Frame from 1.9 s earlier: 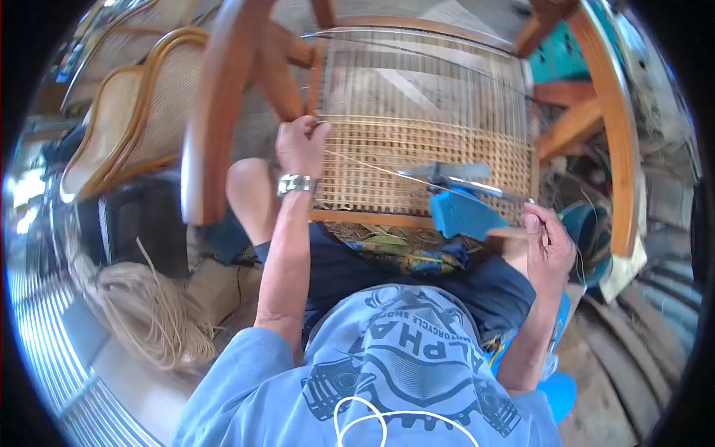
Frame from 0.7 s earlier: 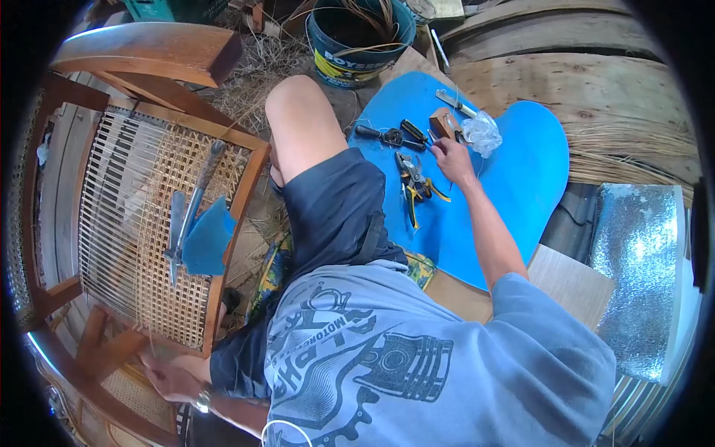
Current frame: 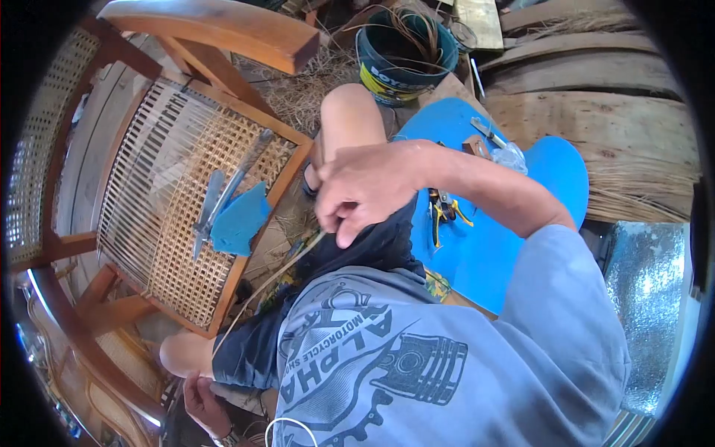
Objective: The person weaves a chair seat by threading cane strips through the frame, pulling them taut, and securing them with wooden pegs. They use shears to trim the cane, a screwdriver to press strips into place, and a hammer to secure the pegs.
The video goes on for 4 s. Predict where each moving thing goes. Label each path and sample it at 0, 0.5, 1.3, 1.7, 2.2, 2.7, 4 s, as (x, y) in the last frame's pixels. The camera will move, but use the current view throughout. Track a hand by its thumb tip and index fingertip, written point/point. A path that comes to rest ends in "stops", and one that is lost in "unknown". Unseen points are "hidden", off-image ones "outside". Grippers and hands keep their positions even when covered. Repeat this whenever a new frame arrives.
long thin cane strip: (268, 282) (367, 250) (319, 279) stops
black and yellow screwdriver: (445, 154) (445, 154) (450, 146) (331, 123) (202, 98) (207, 89) (194, 95)
left hand: (200, 381)/(199, 374) (226, 408)/(222, 402) (188, 392)/(181, 393) (169, 311)/(159, 306) (208, 137)/(207, 115) (215, 135)/(211, 112) (215, 133)/(210, 112)
right hand: (348, 240)/(348, 231) (472, 174)/(476, 175) (449, 151)/(453, 142) (338, 128)/(355, 71) (208, 98)/(204, 72) (212, 91)/(209, 68) (194, 98)/(189, 79)

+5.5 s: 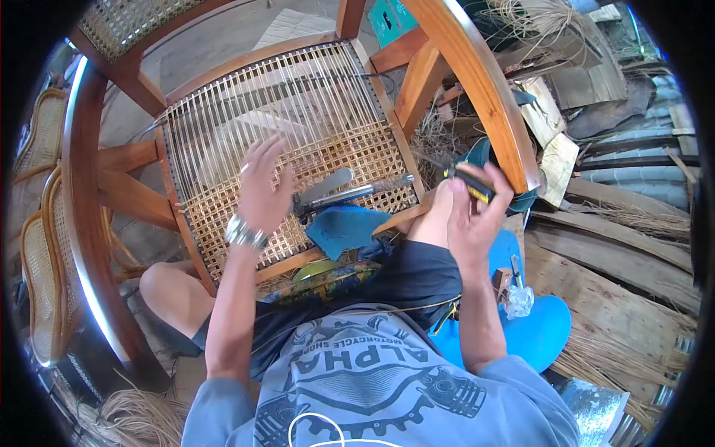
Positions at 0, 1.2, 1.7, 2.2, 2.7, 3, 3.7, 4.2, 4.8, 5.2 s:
black and yellow screwdriver: (463, 179) (459, 180) (500, 270) (486, 280) stops
left hand: (284, 167)/(281, 140) (184, 210)/(181, 211) (183, 209)/(181, 209) (182, 210)/(179, 210) (171, 217)/(174, 211) (161, 225)/(172, 214) (164, 223)/(178, 212) (164, 222)/(178, 210) (186, 212)/(180, 210) (183, 210)/(179, 210)
right hand: (457, 183)/(483, 167) (478, 196)/(473, 184) (498, 270)/(499, 273) (485, 283)/(491, 282) (496, 218)/(498, 212) (455, 178)/(460, 176) (455, 173)/(459, 176) (456, 173)/(461, 177) (456, 176)/(463, 182) (458, 178)/(464, 183)

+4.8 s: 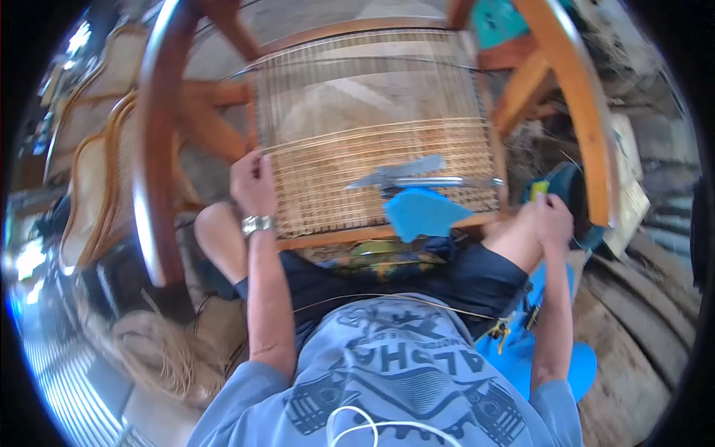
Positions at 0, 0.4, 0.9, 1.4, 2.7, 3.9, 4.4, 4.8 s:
long thin cane strip: (385, 295) (385, 295) (385, 295) (385, 295) (401, 289) (407, 241) (454, 332) (489, 211)
left hand: (265, 158)/(259, 155) (262, 155)/(258, 155) (252, 165)/(254, 155) (259, 164)/(254, 154) (346, 306)/(348, 304) (187, 222)/(190, 209) (176, 232)/(178, 230) (182, 249)/(182, 244)
right hand: (540, 193)/(544, 201) (541, 196)/(545, 203) (541, 192)/(543, 199) (541, 193)/(545, 198) (431, 315)/(433, 311) (593, 299)/(592, 302) (617, 364)/(616, 367) unknown

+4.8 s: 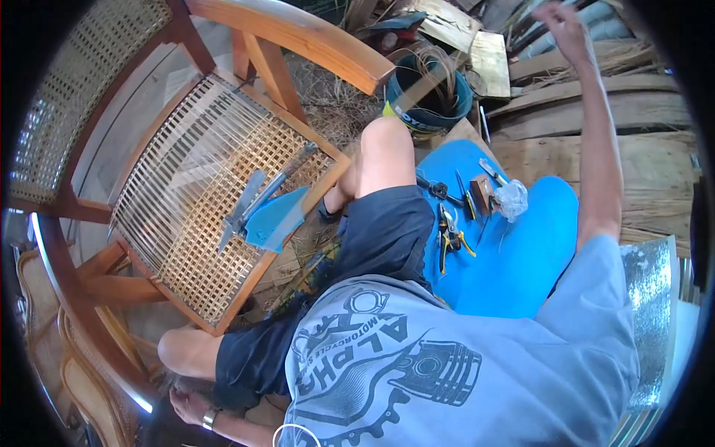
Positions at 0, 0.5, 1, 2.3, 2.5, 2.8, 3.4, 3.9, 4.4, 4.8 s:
long thin cane strip: (335, 170) (255, 170) (158, 171) (230, 200) (223, 204) (219, 195) (229, 247) (214, 268) (225, 255) (214, 284)
blue sponge: (275, 220) (275, 220) (275, 220) (275, 220) (262, 231) (223, 190) (323, 84) (233, 227) (351, 83) (266, 217)
left hand: (174, 389)/(173, 386) (198, 331)/(196, 332) (163, 385)/(164, 386) (191, 233)/(195, 233) (187, 248)/(190, 245) (189, 236)/(190, 235) (177, 397)/(176, 395) (208, 332)/(174, 324) (167, 410)/(167, 407) (183, 405)/(187, 404)
right hand: (547, 15)/(557, 13) (373, 188)/(357, 167) (290, 254)/(253, 221) (277, 245)/(252, 214) (278, 237)/(240, 226) (217, 221)/(206, 174) (335, 82)/(317, 75) (248, 212)/(230, 214) (366, 84)/(351, 72) (289, 221)/(256, 184)

